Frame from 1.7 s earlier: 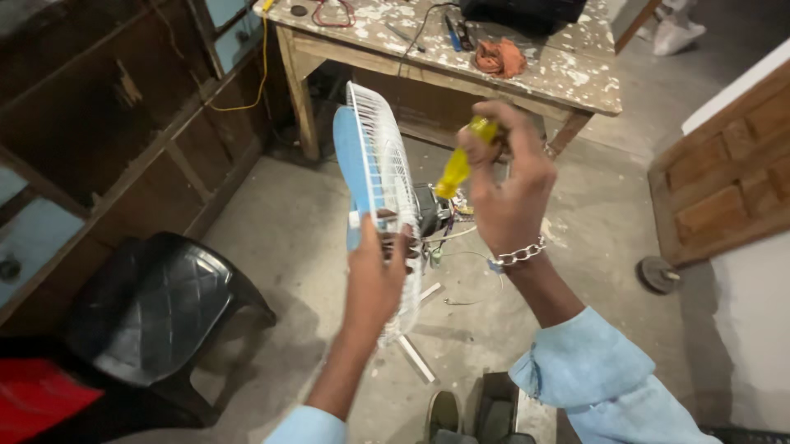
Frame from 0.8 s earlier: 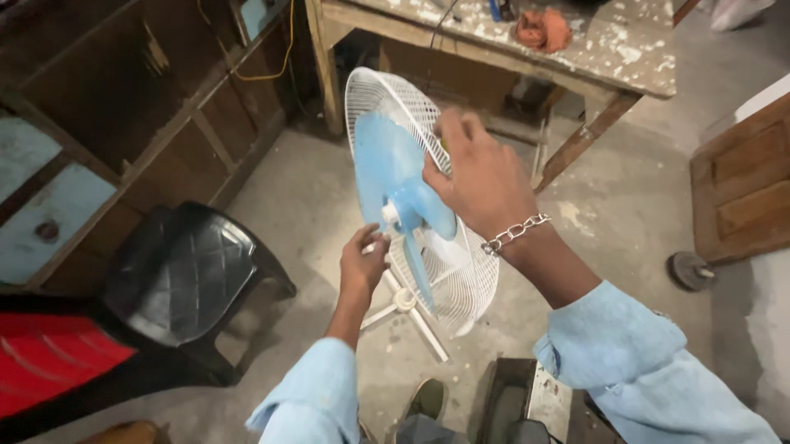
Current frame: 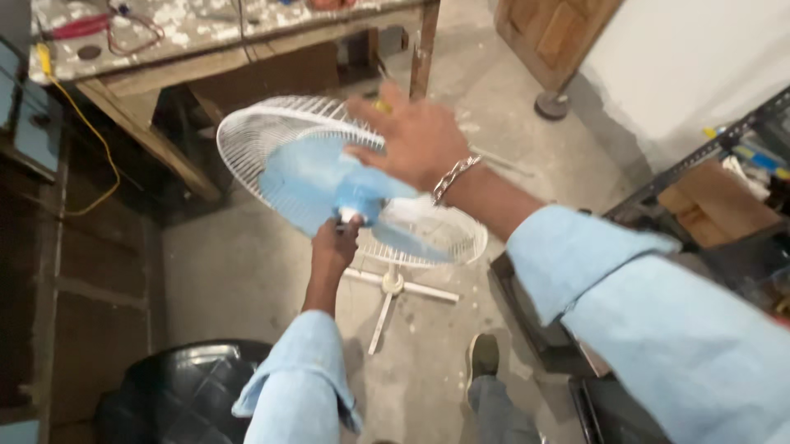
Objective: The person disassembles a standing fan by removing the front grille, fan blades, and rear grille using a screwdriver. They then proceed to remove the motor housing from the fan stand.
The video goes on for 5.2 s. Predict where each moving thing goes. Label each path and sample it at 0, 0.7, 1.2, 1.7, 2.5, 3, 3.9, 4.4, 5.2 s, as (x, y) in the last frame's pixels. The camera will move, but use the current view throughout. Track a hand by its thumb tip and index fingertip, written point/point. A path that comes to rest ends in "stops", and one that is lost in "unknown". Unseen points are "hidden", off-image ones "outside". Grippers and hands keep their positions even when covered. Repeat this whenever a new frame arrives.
yellow-handled screwdriver: (383, 109) (414, 106) (415, 107) (416, 107) (466, 252) hidden hidden hidden hidden
left hand: (367, 206)/(355, 222) (352, 200)/(375, 219) (356, 209)/(366, 230) (340, 205)/(362, 230) (341, 202)/(364, 223) (339, 203)/(370, 214) (326, 198)/(360, 217) (337, 199)/(346, 212) (335, 206)/(357, 223)
right hand: (347, 153)/(352, 105) (366, 151)/(378, 105) (379, 147)/(391, 115) (382, 144)/(388, 113) (383, 221)/(382, 207) (392, 232)/(412, 228) (384, 235)/(401, 229) (394, 239)/(408, 237) (412, 246)/(418, 242)

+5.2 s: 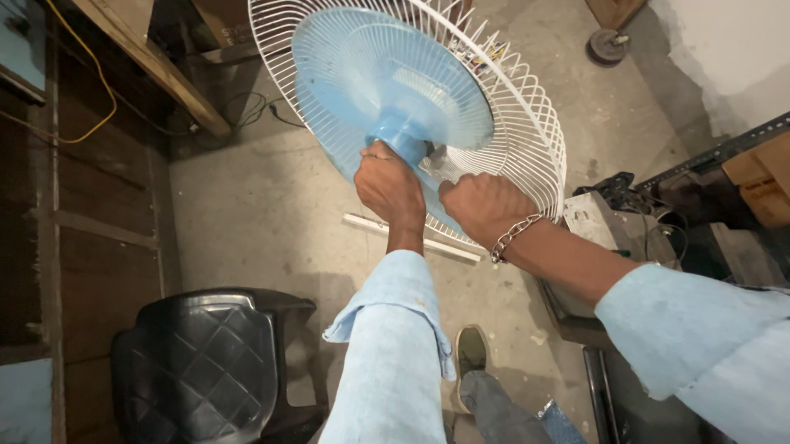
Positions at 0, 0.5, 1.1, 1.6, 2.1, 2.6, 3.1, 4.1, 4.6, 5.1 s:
white standing fan with wire grille: (410, 109) (410, 112) (420, 129) (420, 135) (422, 129) (422, 126) (423, 122) (429, 115) (422, 116) (422, 118)
blue fan blade: (399, 133) (409, 142) (417, 172) (438, 191) (424, 165) (423, 160) (425, 156) (423, 149) (418, 145) (417, 144)
yellow-handled screwdriver: hidden hidden hidden hidden hidden hidden hidden (589, 219) (579, 218) (572, 218)
left hand: (368, 145)/(392, 168) (371, 151)/(389, 174) (404, 162)/(385, 157) (414, 154)/(381, 143) (409, 146)/(384, 134) (397, 138)/(368, 145) (401, 147)/(392, 162) (385, 133)/(392, 157) (358, 146)/(381, 152) (349, 142)/(365, 156)
right hand: (461, 200)/(467, 195) (446, 173)/(462, 191) (452, 191)/(465, 180) (444, 189)/(459, 177) (449, 192)/(463, 184) (453, 191)/(466, 184) (456, 189)/(470, 183) stops

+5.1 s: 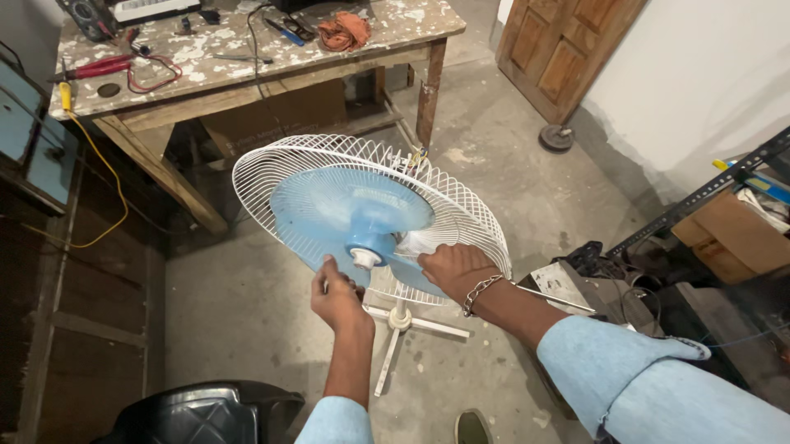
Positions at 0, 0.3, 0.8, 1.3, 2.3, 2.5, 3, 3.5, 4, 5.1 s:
white round blade cap nut: (364, 258) (365, 258) (363, 259) (363, 261) (374, 268) (383, 270) (382, 277) (442, 205) (538, 209) (591, 371)
yellow-handled screwdriver: (525, 290) (527, 292) (526, 291) (528, 295) (530, 293) (503, 289) (418, 276) (481, 219) (575, 218) (626, 363)
left hand: (324, 239)/(339, 249) (360, 238)/(366, 247) (373, 254)/(353, 247) (368, 259)/(341, 251) (370, 259)/(372, 247) (373, 264)/(383, 259) (377, 277)/(380, 245) (421, 213)/(423, 178) (535, 215)/(522, 194) (581, 374)/(571, 377)
right hand: (427, 273)/(436, 268) (428, 271)/(435, 267) (429, 271)/(435, 270) (426, 274)/(431, 269) (426, 277)/(434, 269) (408, 287)/(418, 258) (389, 311)/(380, 269) (430, 229)/(443, 193) (525, 229)/(542, 191) (598, 366)/(597, 364)

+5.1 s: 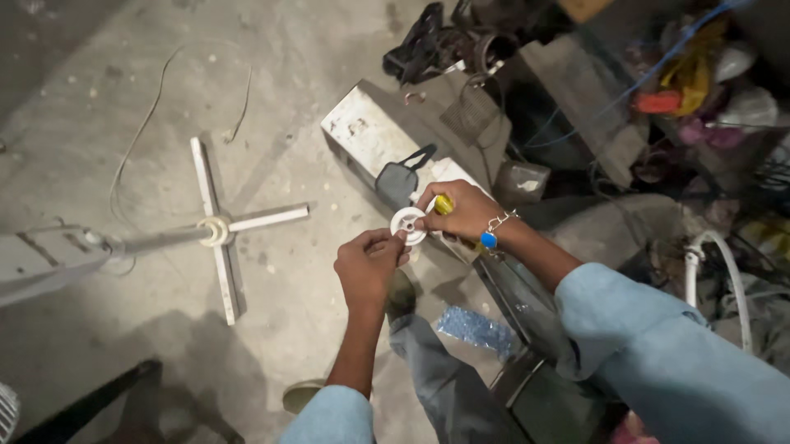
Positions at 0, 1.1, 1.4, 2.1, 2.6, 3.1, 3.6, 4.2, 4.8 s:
white round blade cap nut: (409, 226) (315, 333) (356, 301) (258, 396) outside outside outside outside outside
yellow-handled screwdriver: (443, 205) hidden hidden (359, 308) outside outside outside outside outside
white plastic motor cover: (454, 176) (468, 189) (470, 192) (272, 351) outside outside outside outside outside
left hand: (400, 232)/(395, 235) (316, 335)/(315, 341) (358, 299)/(355, 305) (270, 400)/(280, 394) outside outside outside outside outside
right hand: (408, 226)/(412, 217) (467, 200)/(435, 164) (454, 199)/(442, 176) (312, 373)/(295, 374) outside outside outside outside outside

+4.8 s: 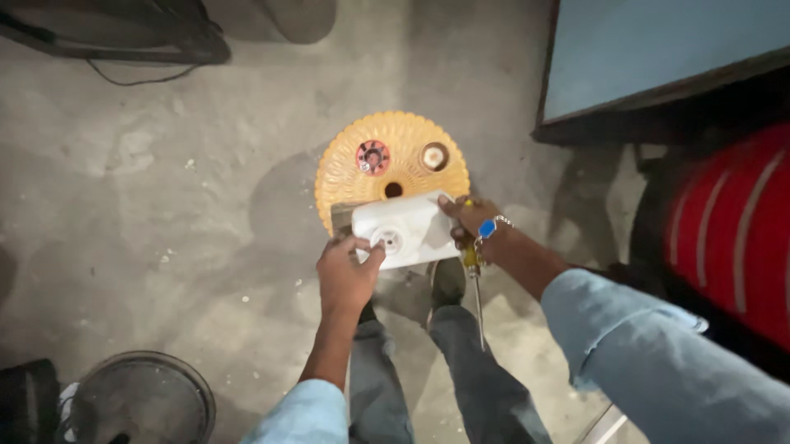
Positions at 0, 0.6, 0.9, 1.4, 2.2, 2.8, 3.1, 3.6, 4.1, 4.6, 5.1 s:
white round blade cap nut: (388, 242) (373, 224) (367, 224) (375, 227) (350, 221) (344, 188) (344, 188) hidden hidden hidden hidden
yellow-handled screwdriver: (472, 259) (469, 241) (470, 237) (469, 237) (534, 245) (515, 257) (509, 253) (486, 245) (503, 248) (487, 302) (579, 295)
white plastic motor cover: (407, 231) (391, 217) (389, 209) (388, 213) (438, 199) (423, 213) (414, 214) (390, 209) (380, 209) stops
black-handled paintbrush: (344, 220) (344, 220) (344, 220) (344, 220) (344, 220) (397, 247) (405, 251) (410, 250) (411, 252) (410, 250) (426, 237)
left hand: (382, 244)/(368, 246) (371, 230)/(360, 236) (362, 231)/(353, 238) (368, 232)/(361, 242) (348, 223)/(340, 231) (367, 247)/(337, 208) (361, 265)/(347, 225) (361, 275)/(352, 243) (365, 280)/(347, 251) (369, 288)/(358, 262) (548, 303)/(522, 310)
right hand: (437, 196)/(447, 209) (428, 185)/(433, 196) (431, 187)/(434, 179) (429, 199)/(434, 184) (493, 195)/(492, 193) (477, 209)/(476, 205) (469, 208)/(467, 203) (442, 203)/(443, 199) (464, 200)/(460, 194) (462, 237)/(462, 241) (633, 245)/(596, 243)

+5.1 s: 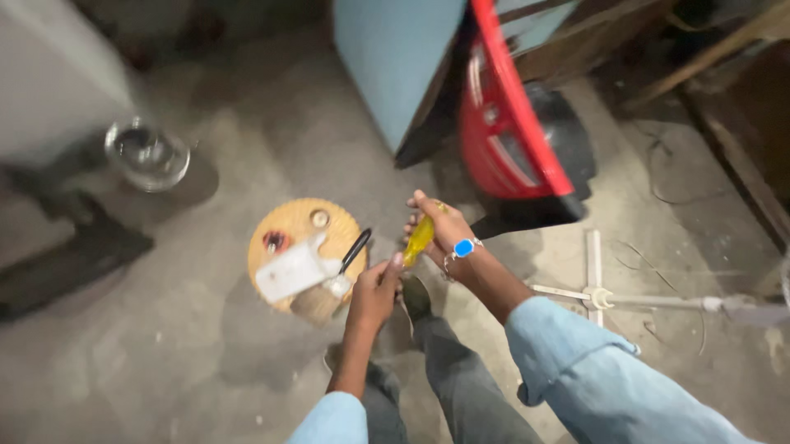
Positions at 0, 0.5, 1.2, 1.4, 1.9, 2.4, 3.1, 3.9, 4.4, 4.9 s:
white standing fan with wire grille: (704, 305) (704, 305) (704, 305) (704, 305) (704, 305) outside outside outside outside outside
yellow-handled screwdriver: (418, 239) (544, 211) outside outside outside outside outside outside outside outside
left hand: (399, 253)/(402, 269) (526, 209)/(510, 248) (722, 273)/(682, 285) (752, 264)/(723, 271) outside outside outside outside outside outside
right hand: (421, 197)/(411, 207) (549, 182)/(524, 197) outside outside outside outside outside outside outside outside

